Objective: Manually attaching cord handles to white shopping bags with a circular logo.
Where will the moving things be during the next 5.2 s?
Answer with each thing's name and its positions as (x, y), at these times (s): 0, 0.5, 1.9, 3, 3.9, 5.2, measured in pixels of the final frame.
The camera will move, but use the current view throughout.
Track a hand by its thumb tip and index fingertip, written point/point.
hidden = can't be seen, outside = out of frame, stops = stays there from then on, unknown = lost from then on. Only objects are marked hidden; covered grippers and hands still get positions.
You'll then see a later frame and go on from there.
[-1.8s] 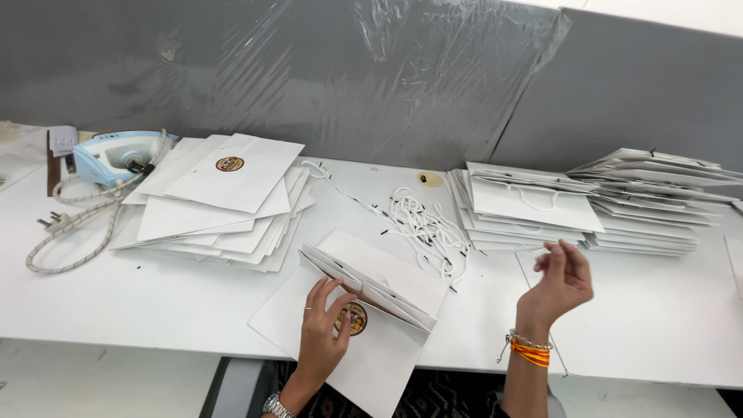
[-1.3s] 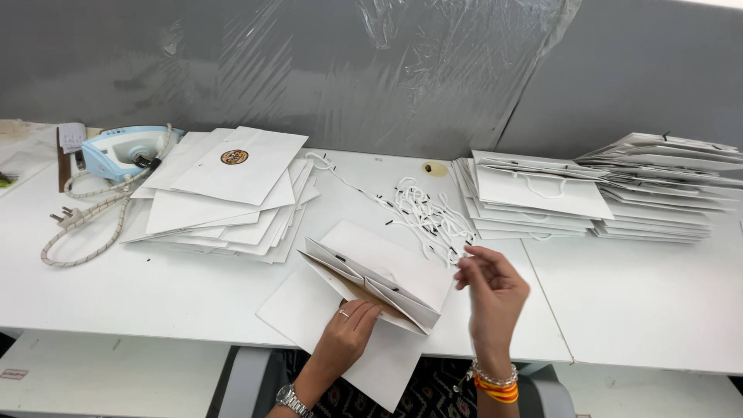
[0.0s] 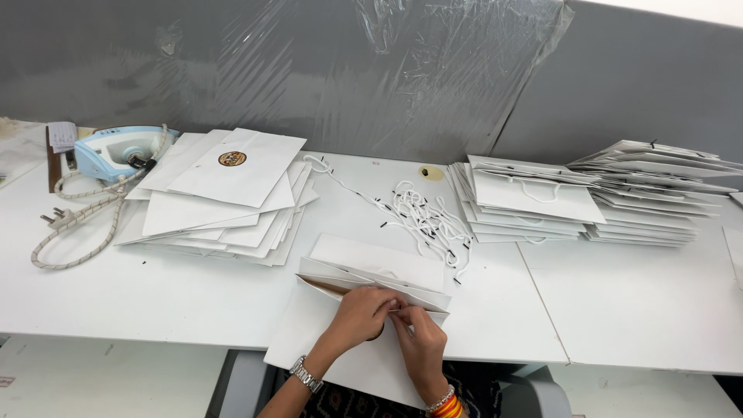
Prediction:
white paper bag with round logo: (366, 313) (365, 313) (388, 312) (411, 328) (408, 326) (388, 328)
white cord handle with black tips: (394, 311) (397, 311) (420, 329) (410, 291) (407, 299) (456, 322)
left hand: (393, 303)/(401, 305) (391, 296)/(390, 297) (363, 285)/(356, 286) (355, 289)/(364, 291) (357, 292)/(365, 292) (350, 277)/(347, 292)
right hand: (394, 313)/(402, 313) (398, 322)/(406, 317) (404, 368)/(411, 376) (371, 294)/(368, 294) (374, 301)/(370, 295) (459, 326)/(447, 323)

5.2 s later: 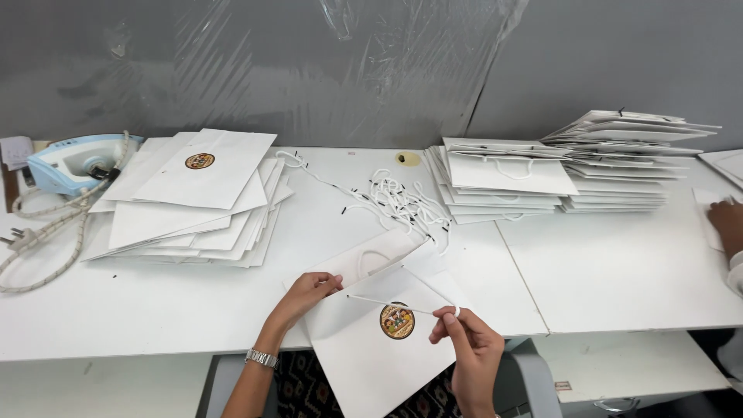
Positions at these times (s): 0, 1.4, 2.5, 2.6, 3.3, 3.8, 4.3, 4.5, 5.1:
white paper bag with round logo: (385, 323) (446, 177) (506, 165) stops
white paper bag with round logo: (203, 168) (203, 168) (203, 168) (203, 168) (240, 173) (343, 310) (357, 318) (358, 319) (362, 325)
white cord handle with black tips: (447, 310) (425, 150) (493, 150) stops
white cord handle with black tips: hidden hidden hidden hidden hidden (452, 259) (455, 255) (477, 240) (455, 312)
left hand: (341, 277)/(341, 292) (298, 336)/(299, 330) (232, 249)/(235, 242) (224, 210)/(217, 215) (227, 196)/(219, 185) (259, 326)/(256, 306) (312, 323)/(302, 300) (337, 303)/(329, 264) (332, 301)/(331, 279)
right hand: (449, 314)/(438, 312) (519, 191)/(529, 163) (465, 225)/(478, 198) (429, 278)/(424, 263) (431, 331)/(425, 341) (459, 280)/(461, 263) (453, 273)/(455, 272) (468, 240)/(472, 243) (437, 250)/(433, 242)

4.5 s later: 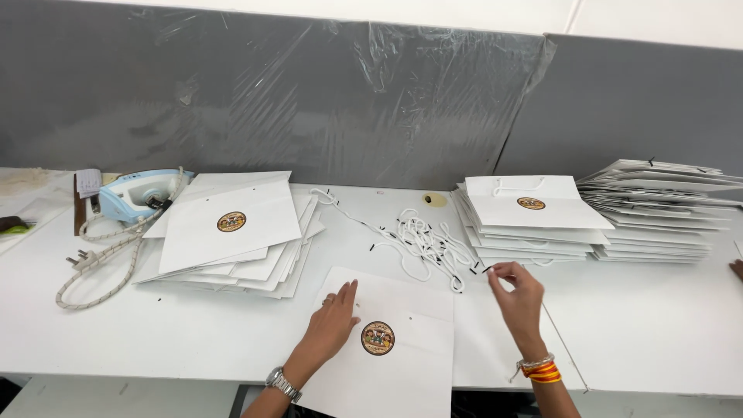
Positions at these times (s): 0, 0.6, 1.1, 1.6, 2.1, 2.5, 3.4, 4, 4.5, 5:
white cord handle with black tips: (502, 273) (480, 343) (430, 390) (431, 395) (425, 386) (421, 383) (367, 346) (350, 355) (392, 365) (434, 374)
left hand: (357, 325)/(352, 286) (354, 323)/(354, 301) (348, 314)/(349, 308) (343, 312)/(349, 307) (344, 311)/(349, 309) (343, 316)/(356, 302) (350, 311)/(350, 299) (350, 317)/(348, 317) (352, 314)/(350, 308) (346, 314)/(349, 308)
right hand: (492, 273)/(496, 276) (464, 279)/(460, 272) (355, 328)/(359, 330) (356, 322)/(362, 326) (355, 316)/(361, 317) (353, 315)/(362, 317) (364, 346)/(367, 347) (349, 370)/(351, 375) unknown

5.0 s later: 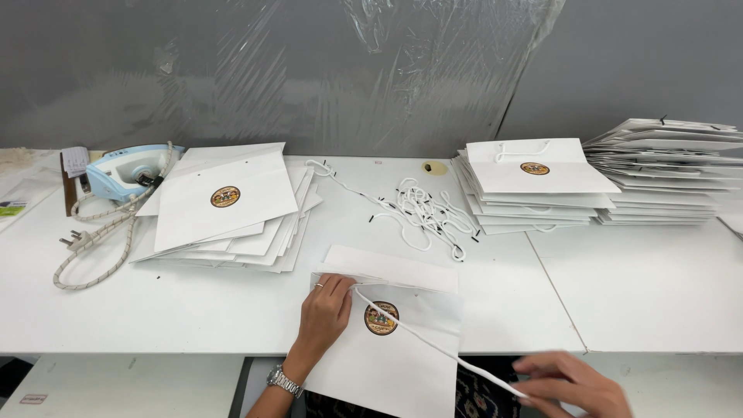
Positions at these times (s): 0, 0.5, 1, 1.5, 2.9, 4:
white cord handle with black tips: (439, 348) (400, 352) (391, 345) (390, 349) (381, 393) (386, 381)
left hand: (348, 292)/(351, 286) (351, 296)/(352, 288) (347, 298)/(352, 292) (347, 301)/(351, 292) (345, 293)/(346, 288) (353, 330)/(356, 309)
right hand: (511, 392)/(508, 384) (427, 311)/(427, 303) (421, 305)/(424, 301) (418, 303)/(418, 295) (382, 393)/(395, 399) (428, 247)/(430, 240)

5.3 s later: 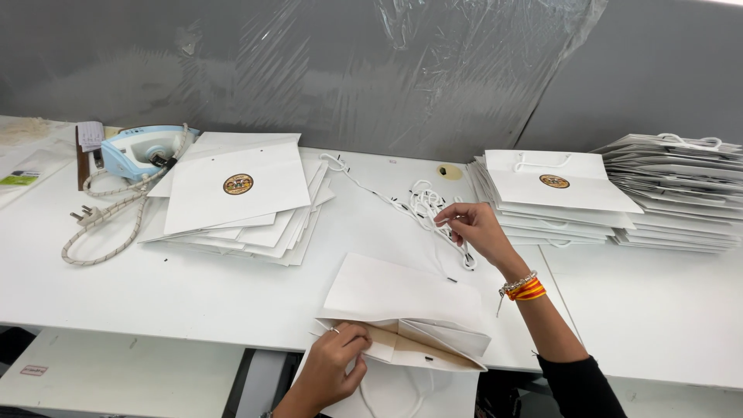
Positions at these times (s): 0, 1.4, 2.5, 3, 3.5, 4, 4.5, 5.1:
white paper bag with round logo: (397, 337) (387, 330) stops
white cord handle with black tips: (401, 406) (372, 390) (363, 391) (364, 393) (364, 392) (359, 384) (372, 382) (368, 390)
white cord handle with black tips: (439, 238) (462, 278) (426, 283) (429, 282) (408, 279) (453, 284) (459, 304) (383, 303)
left hand: (359, 355)/(364, 345) (354, 305)/(358, 306) (353, 303)/(354, 299) (351, 305)/(350, 312) (369, 308)/(355, 314) (363, 310)/(378, 290) (377, 340)/(392, 327) (398, 339)/(395, 328)
right hand: (451, 220)/(438, 219) (420, 252)/(416, 248) (362, 297)/(358, 294) (362, 297)/(358, 291) (394, 278)/(395, 276) (517, 290)/(518, 286) (533, 309)/(527, 306) (418, 322)/(412, 322)

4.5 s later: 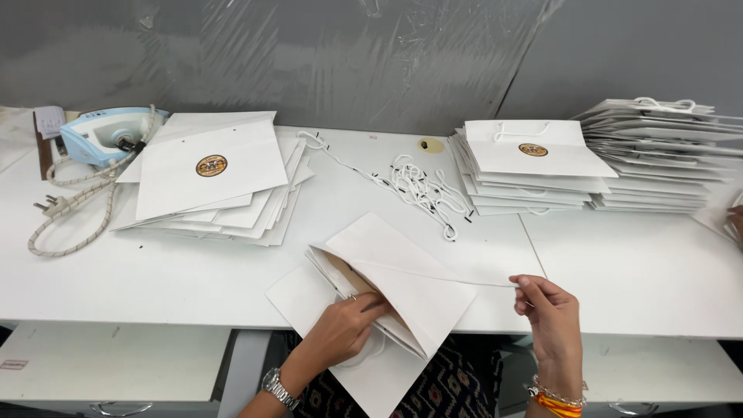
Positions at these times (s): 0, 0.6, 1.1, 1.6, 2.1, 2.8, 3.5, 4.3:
white paper bag with round logo: (374, 309) (376, 307) (375, 307) (373, 307) (375, 308) (372, 307) (382, 301) (430, 178)
white cord handle with black tips: (362, 359) (358, 367) (360, 365) (360, 367) (361, 367) (364, 365) (364, 330) (390, 212)
white cord handle with black tips: (447, 279) (371, 281) (370, 281) (370, 283) (371, 284) (457, 285) (415, 274) (479, 225)
left hand: (366, 318)/(381, 305) (386, 316)/(384, 305) (388, 325)/(386, 318) (387, 326)/(387, 317) (382, 329)/(374, 335) (389, 319)/(379, 331) (331, 307)/(319, 299) (299, 305)/(265, 292)
right hand: (519, 280)/(514, 278) (406, 299)/(400, 299) (402, 311)/(390, 300) (400, 314)/(395, 309) (398, 316)/(393, 305) (473, 283)/(469, 282) (478, 285)/(487, 281) (509, 215)/(505, 198)

